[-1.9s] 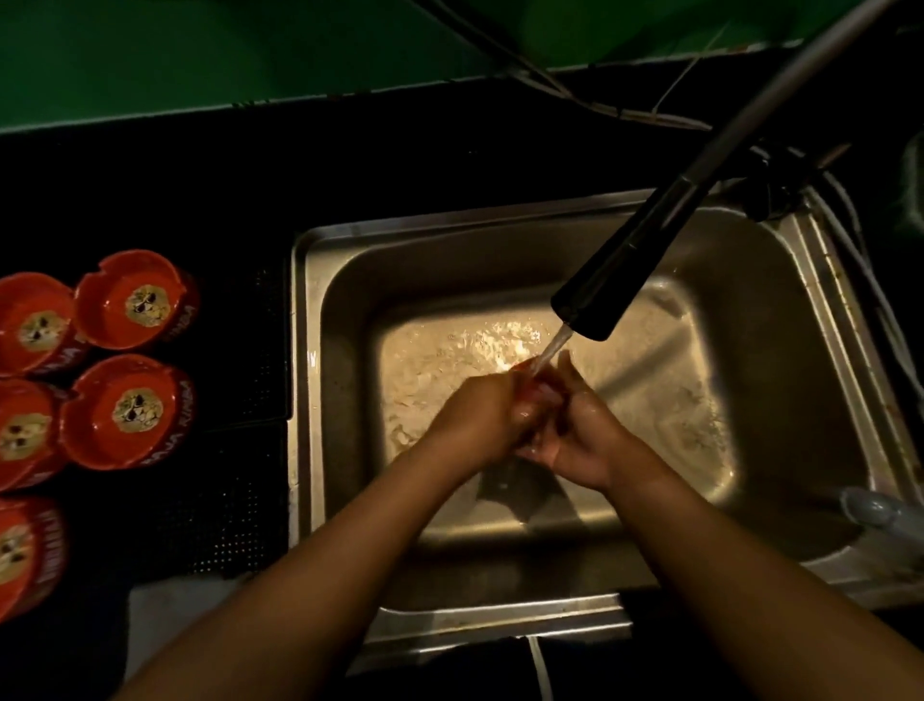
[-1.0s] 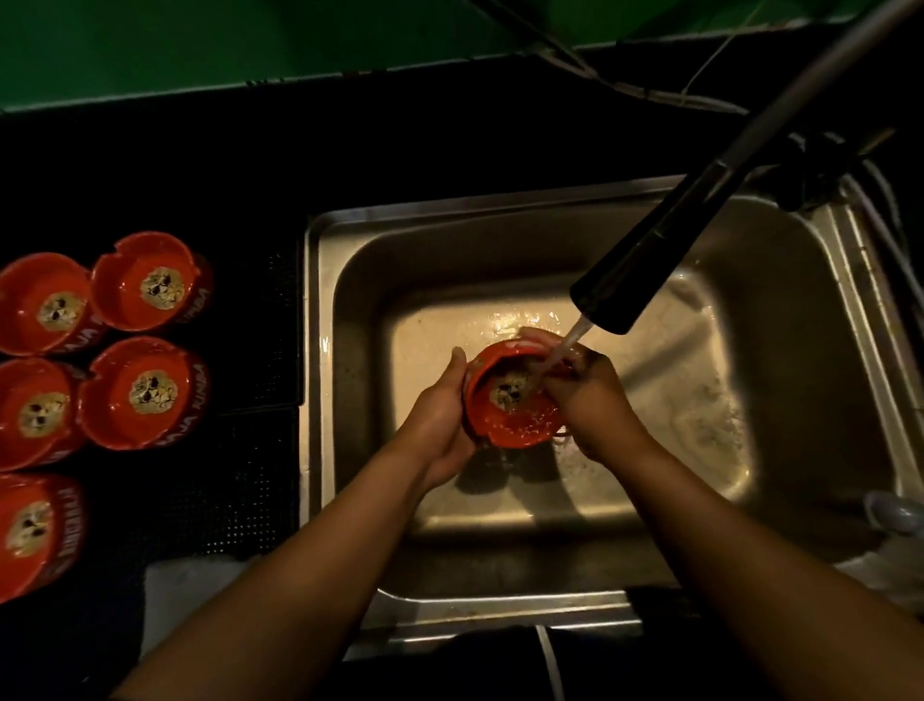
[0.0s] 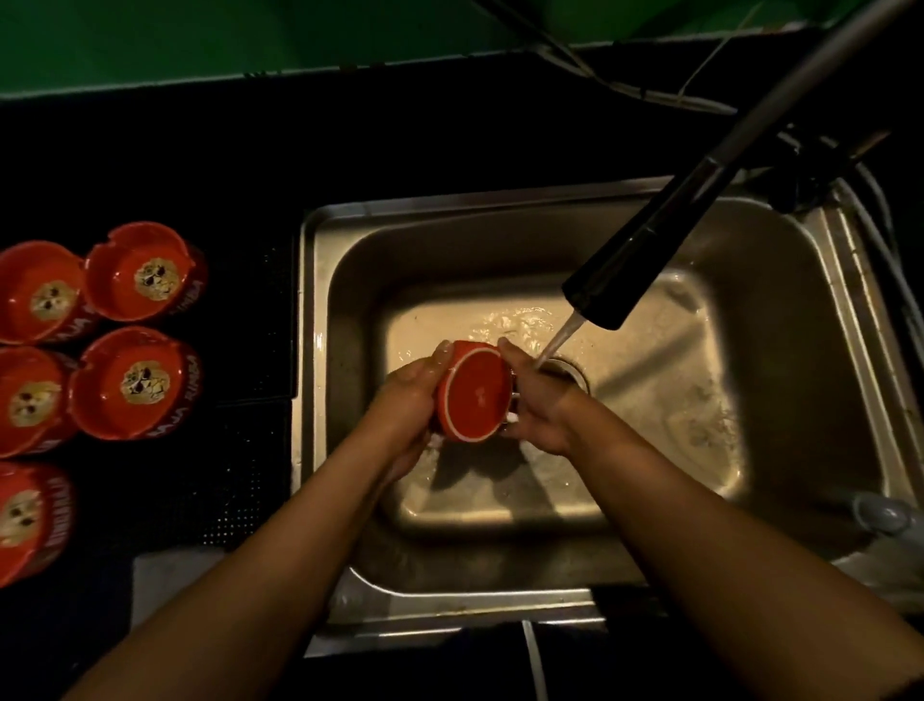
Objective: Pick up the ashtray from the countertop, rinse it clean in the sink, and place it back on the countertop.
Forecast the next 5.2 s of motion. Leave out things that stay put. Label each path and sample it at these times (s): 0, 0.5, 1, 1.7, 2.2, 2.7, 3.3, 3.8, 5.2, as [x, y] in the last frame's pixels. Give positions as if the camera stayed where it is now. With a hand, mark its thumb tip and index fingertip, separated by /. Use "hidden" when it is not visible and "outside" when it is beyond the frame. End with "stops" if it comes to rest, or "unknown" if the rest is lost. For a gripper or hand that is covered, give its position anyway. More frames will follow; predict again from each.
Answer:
red ashtray: [475, 390] [543, 374] [534, 381] [480, 394] [555, 383] [546, 368] [544, 407] [552, 392] [736, 364]
left hand: [451, 343]/[472, 364] [513, 380]/[508, 372] [453, 376]/[479, 399] [482, 335]/[520, 351] [520, 333]/[546, 356] [526, 357]/[555, 339] [449, 350]/[481, 371] [525, 389]/[539, 373] [672, 380]/[690, 346]
right hand: [493, 340]/[475, 371] [540, 371]/[536, 353] [531, 385]/[527, 367] [477, 381]/[479, 329] [580, 335]/[551, 355] [551, 366]/[555, 324] [544, 368]/[534, 364] [570, 348]/[553, 336] [840, 237]/[838, 202]

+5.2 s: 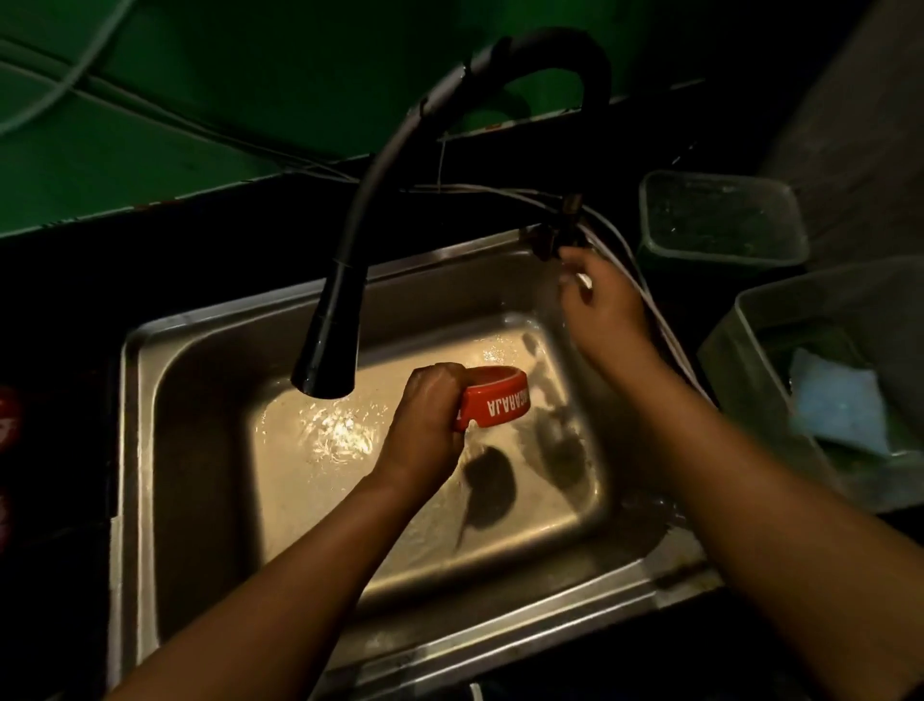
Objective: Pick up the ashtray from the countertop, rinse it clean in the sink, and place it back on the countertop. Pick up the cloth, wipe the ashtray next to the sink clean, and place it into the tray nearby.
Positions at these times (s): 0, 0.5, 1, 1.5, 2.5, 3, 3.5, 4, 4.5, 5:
red ashtray: [491, 396] [377, 455] [12, 682] outside outside outside outside outside outside outside
left hand: [460, 420]/[471, 386] [357, 465]/[357, 447] outside outside outside outside outside outside outside outside/[54, 633]
right hand: [563, 274]/[560, 247] [472, 483]/[464, 472] [152, 609]/[147, 598] outside/[24, 662] outside outside outside outside outside outside

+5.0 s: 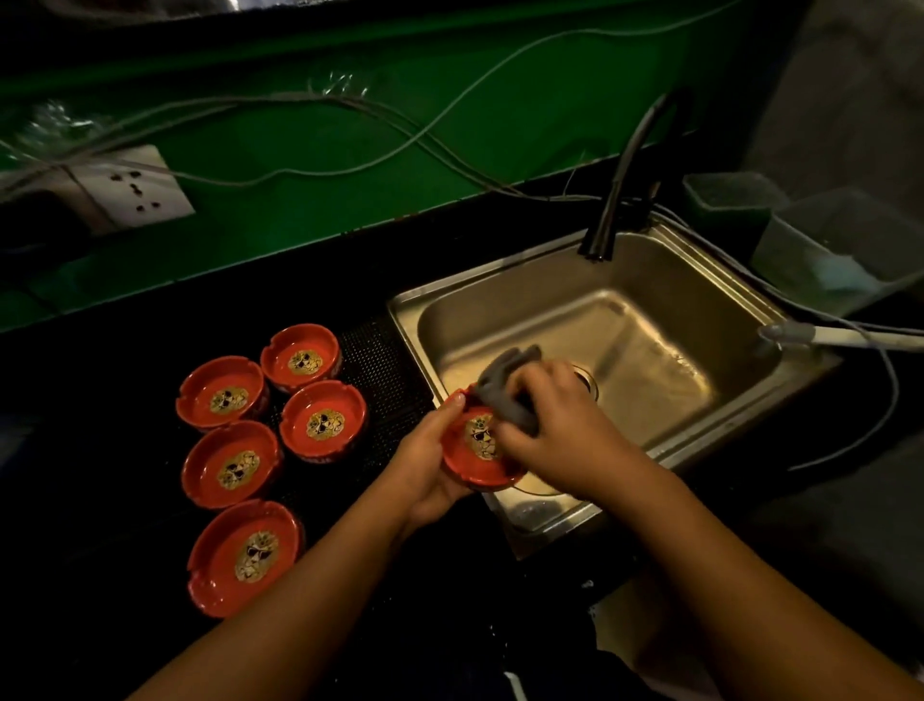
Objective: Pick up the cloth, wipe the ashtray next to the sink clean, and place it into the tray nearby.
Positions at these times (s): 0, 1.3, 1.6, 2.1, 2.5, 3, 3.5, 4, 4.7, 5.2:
red ashtray: [482, 439] [470, 448] [479, 448] [456, 456] [471, 452] [491, 460] [484, 460] [484, 467] [500, 476] [521, 452]
dark gray cloth: [508, 387] [501, 420] [543, 515] [489, 449] [501, 472] [533, 473] [526, 503] [501, 490] [543, 415] [516, 525]
left hand: [467, 400]/[490, 410] [447, 389]/[513, 412] [448, 387]/[507, 415] [444, 393]/[502, 411] [439, 390]/[505, 417] [467, 389]/[523, 412] [482, 398]/[540, 429] [455, 401]/[519, 427] [453, 410]/[522, 439] [478, 424]/[519, 452]
right hand: [491, 426]/[505, 395] [491, 439]/[462, 401] [489, 480]/[495, 489] [475, 454]/[443, 421] [489, 482]/[452, 457] [516, 458]/[499, 434] [499, 457]/[464, 442] [491, 483]/[457, 457] [507, 446]/[503, 421] [527, 415]/[501, 426]

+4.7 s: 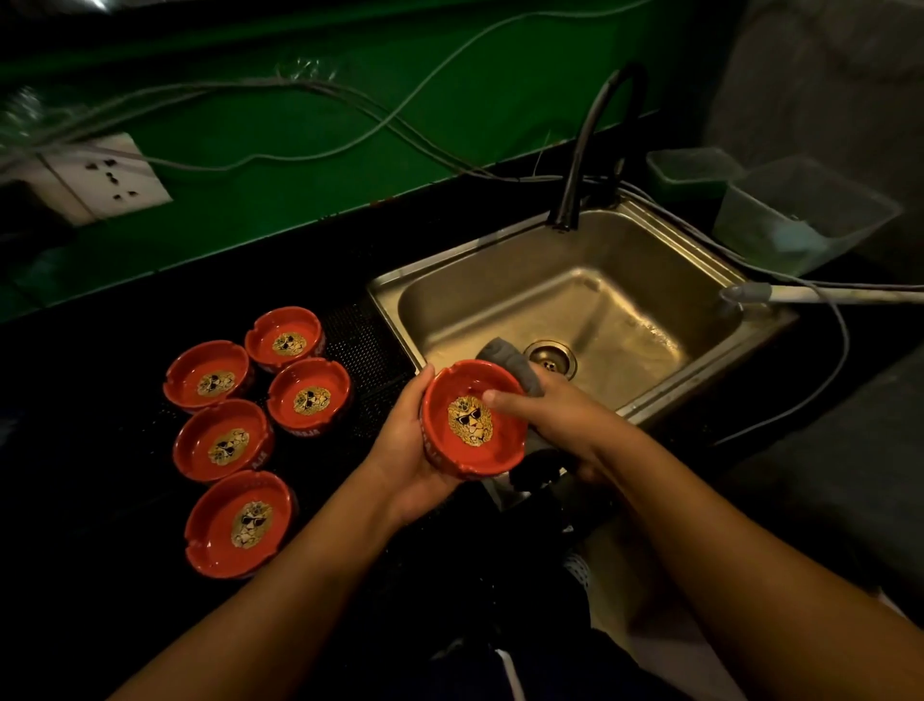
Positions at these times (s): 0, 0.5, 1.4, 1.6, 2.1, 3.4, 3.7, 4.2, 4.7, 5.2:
red ashtray: [474, 419] [493, 396] [493, 383] [508, 375] [492, 415] [485, 424] [468, 368] [476, 428] [457, 400] [473, 379]
dark gray cloth: [513, 366] [495, 470] [446, 421] [447, 402] [443, 383] [444, 372] [419, 379] [420, 407] [449, 469] [495, 448]
left hand: [429, 366]/[496, 391] [454, 380]/[495, 407] [420, 374]/[467, 386] [437, 363]/[471, 361] [476, 367]/[485, 368] [476, 369]/[483, 378] [434, 343]/[444, 353] [470, 344]/[484, 393] [411, 340]/[474, 378] [496, 375]/[462, 305]
right hand: [481, 396]/[478, 376] [498, 366]/[475, 380] [514, 348]/[494, 356] [543, 329]/[514, 335] [496, 350]/[484, 367] [489, 362]/[477, 394] [513, 343]/[491, 348] [481, 367]/[495, 335] [484, 352]/[458, 355] [494, 333]/[486, 339]

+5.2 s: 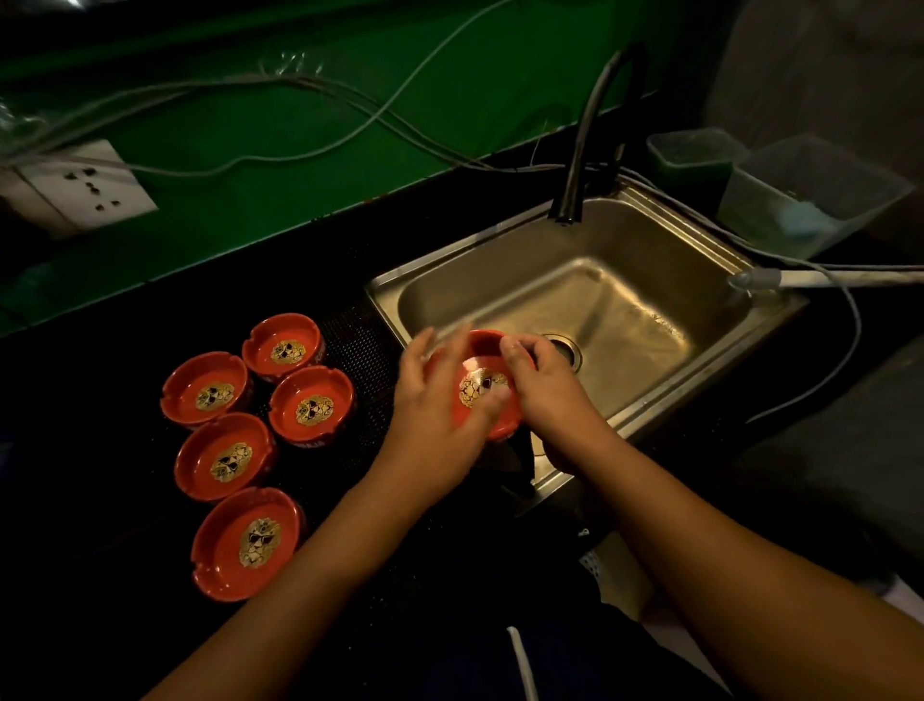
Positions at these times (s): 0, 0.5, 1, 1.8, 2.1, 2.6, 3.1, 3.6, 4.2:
red ashtray: [482, 384] [447, 351] [426, 384] [429, 372] [435, 381] [465, 406] [458, 384] [456, 378] [458, 355]
dark gray cloth: [508, 455] [497, 373] [455, 346] [481, 330] [486, 336] [513, 437] [521, 426] [511, 395] [481, 401]
left hand: [507, 383]/[468, 310] [423, 330]/[451, 329] [399, 344]/[447, 354] [417, 333]/[449, 342] [413, 340]/[452, 351] [448, 327]/[481, 352] [418, 323]/[459, 350] [428, 326]/[454, 334] [415, 338]/[445, 340]
right hand: [502, 336]/[493, 342] [485, 329]/[492, 296] [435, 390]/[442, 320] [419, 408]/[439, 318] [415, 426]/[431, 330] [457, 329]/[442, 301] [497, 304]/[464, 347] [502, 285]/[477, 324] [503, 319]/[461, 349]

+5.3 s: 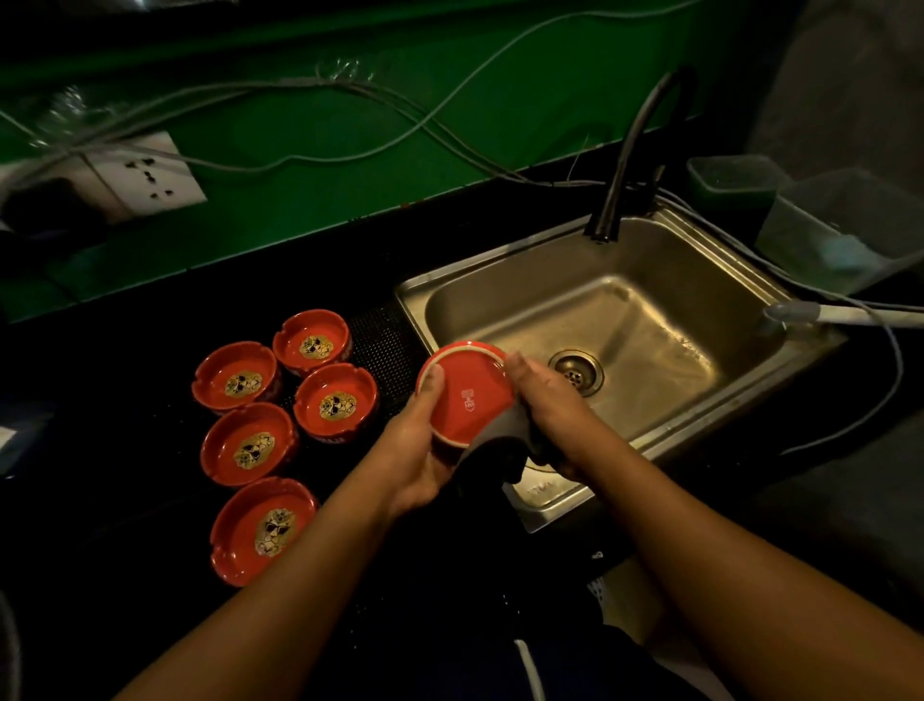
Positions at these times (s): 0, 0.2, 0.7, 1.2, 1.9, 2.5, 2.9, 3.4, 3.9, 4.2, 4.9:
red ashtray: [468, 393] [477, 377] [501, 342] [503, 382] [494, 391] [520, 422] [552, 373] [604, 367] [643, 302] [647, 303] [583, 316]
dark gray cloth: [494, 451] [514, 456] [447, 418] [450, 356] [437, 395] [465, 404] [507, 376] [570, 313] [637, 323] [638, 315] [539, 349]
left hand: [443, 366]/[473, 391] [411, 361]/[475, 382] [431, 392]/[464, 397] [440, 312]/[460, 315] [459, 334]/[485, 355] [504, 343]/[514, 366] [516, 316]/[540, 341] [583, 305]/[582, 321] [659, 308]/[646, 316] [649, 284]/[642, 301] [556, 314]/[557, 324]
right hand: [503, 352]/[484, 378] [500, 347]/[486, 359] [533, 313]/[506, 323] [518, 340]/[492, 355] [496, 342]/[491, 377] [505, 362]/[507, 387] [585, 328]/[546, 360] [607, 319]/[569, 336] [639, 265]/[610, 285] [638, 263]/[615, 284] [616, 286]/[590, 309]

